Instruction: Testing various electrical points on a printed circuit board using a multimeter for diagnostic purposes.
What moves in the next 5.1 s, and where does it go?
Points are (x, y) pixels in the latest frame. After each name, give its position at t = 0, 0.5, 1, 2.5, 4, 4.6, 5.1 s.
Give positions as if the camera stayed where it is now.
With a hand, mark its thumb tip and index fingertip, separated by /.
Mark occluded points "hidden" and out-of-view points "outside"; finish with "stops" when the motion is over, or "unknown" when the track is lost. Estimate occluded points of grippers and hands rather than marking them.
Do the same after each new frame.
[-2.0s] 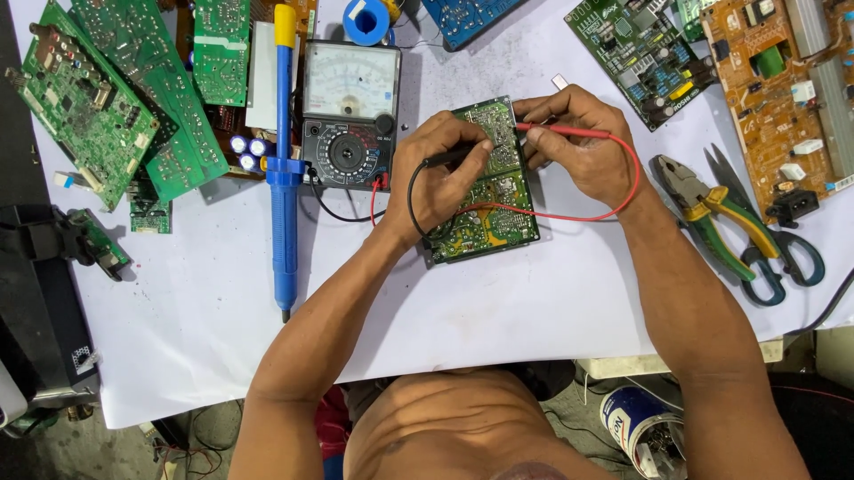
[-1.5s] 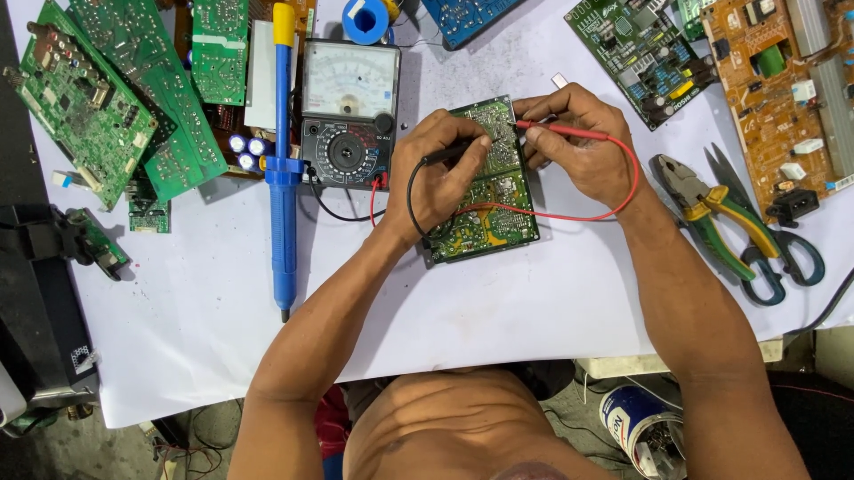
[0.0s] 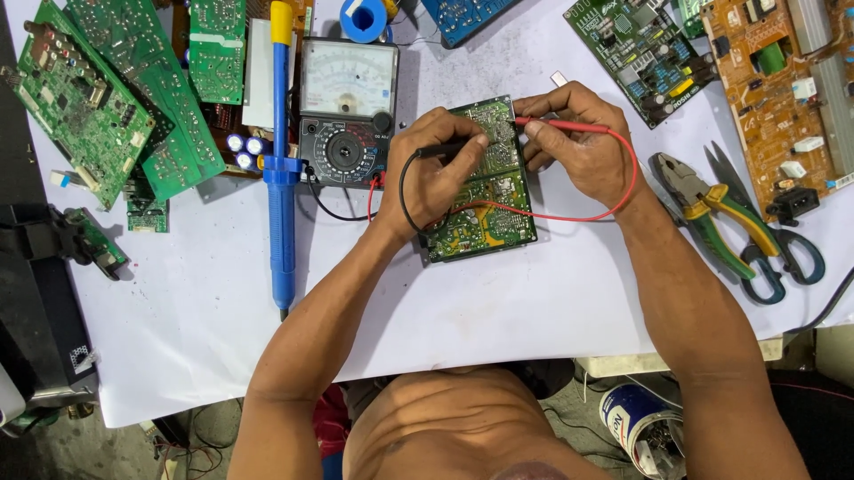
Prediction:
left hand: (482, 139)/(483, 140) (483, 135)/(481, 137) (484, 137)/(482, 139) (479, 129)/(482, 122) stops

